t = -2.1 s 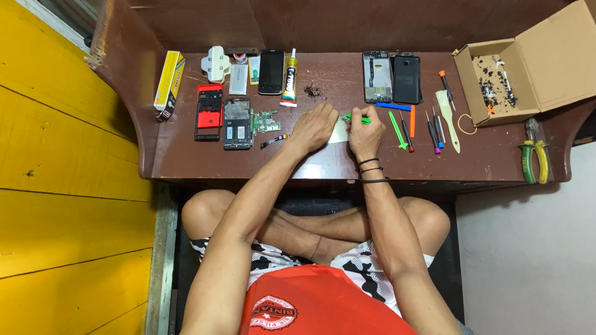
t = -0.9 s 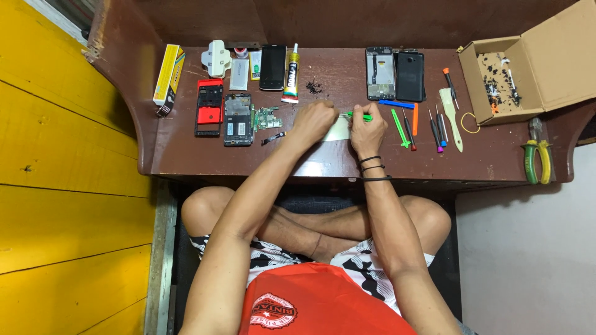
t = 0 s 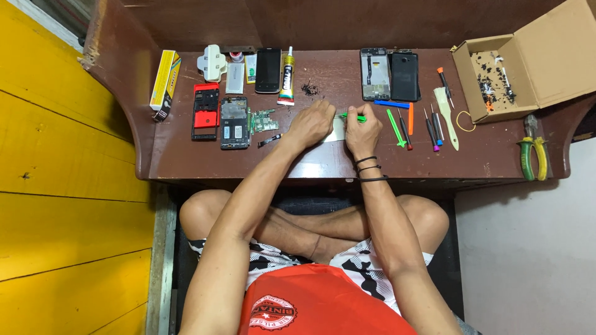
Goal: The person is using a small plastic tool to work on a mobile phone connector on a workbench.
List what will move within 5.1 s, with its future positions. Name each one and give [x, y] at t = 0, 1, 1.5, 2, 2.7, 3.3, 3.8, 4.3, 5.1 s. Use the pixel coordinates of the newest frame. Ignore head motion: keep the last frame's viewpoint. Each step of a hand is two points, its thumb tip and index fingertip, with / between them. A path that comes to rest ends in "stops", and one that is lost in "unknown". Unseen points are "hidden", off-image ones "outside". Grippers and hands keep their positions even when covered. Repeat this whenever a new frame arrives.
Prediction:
left hand: [329, 119]/[326, 117] [328, 125]/[328, 123] [326, 117]/[323, 116] [323, 112]/[325, 112] [313, 103]/[316, 103] [317, 108]/[319, 107] [314, 89]/[317, 91] [312, 81]/[318, 92] [308, 97]/[315, 86]
right hand: [353, 108]/[352, 118] [352, 109]/[352, 119] [350, 110]/[351, 119] [343, 111]/[345, 123] stops

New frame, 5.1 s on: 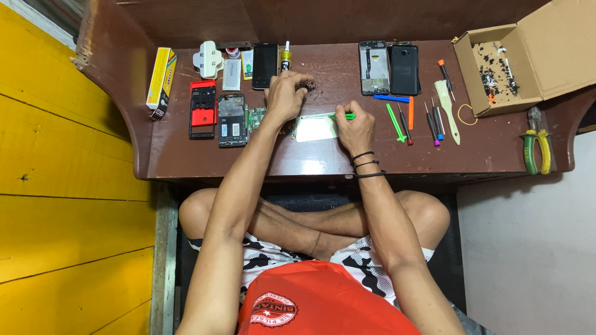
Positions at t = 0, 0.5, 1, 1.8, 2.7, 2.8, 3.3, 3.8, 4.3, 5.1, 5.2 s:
left hand: [305, 92]/[312, 80] [308, 105]/[311, 99] [312, 107]/[320, 99] [310, 104]/[308, 99] [320, 129]/[323, 121] [320, 129]/[322, 121] [319, 129]/[320, 121] [319, 129]/[321, 121] [318, 128]/[319, 117] [317, 124]/[319, 120] [319, 121]/[320, 119]

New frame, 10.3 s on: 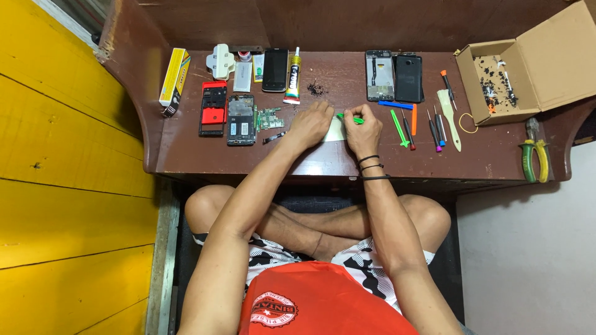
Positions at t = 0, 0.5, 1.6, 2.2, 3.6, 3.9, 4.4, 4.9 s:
left hand: [326, 115]/[325, 117] [321, 126]/[322, 116] stops
right hand: [346, 113]/[350, 115] [341, 116]/[347, 119] [335, 122]/[340, 126] stops

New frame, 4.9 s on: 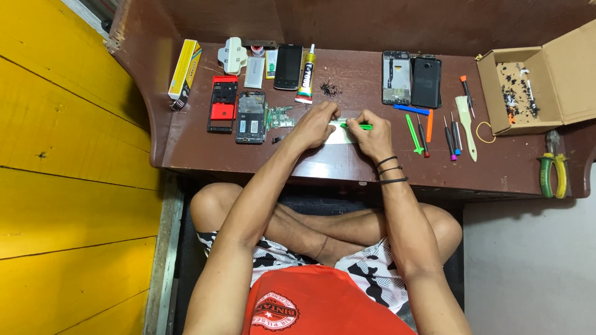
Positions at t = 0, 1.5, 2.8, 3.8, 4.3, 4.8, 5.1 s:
left hand: [332, 129]/[335, 116] [333, 130]/[336, 118] [333, 130]/[335, 118] [338, 123]/[337, 122] [340, 115]/[336, 118] stops

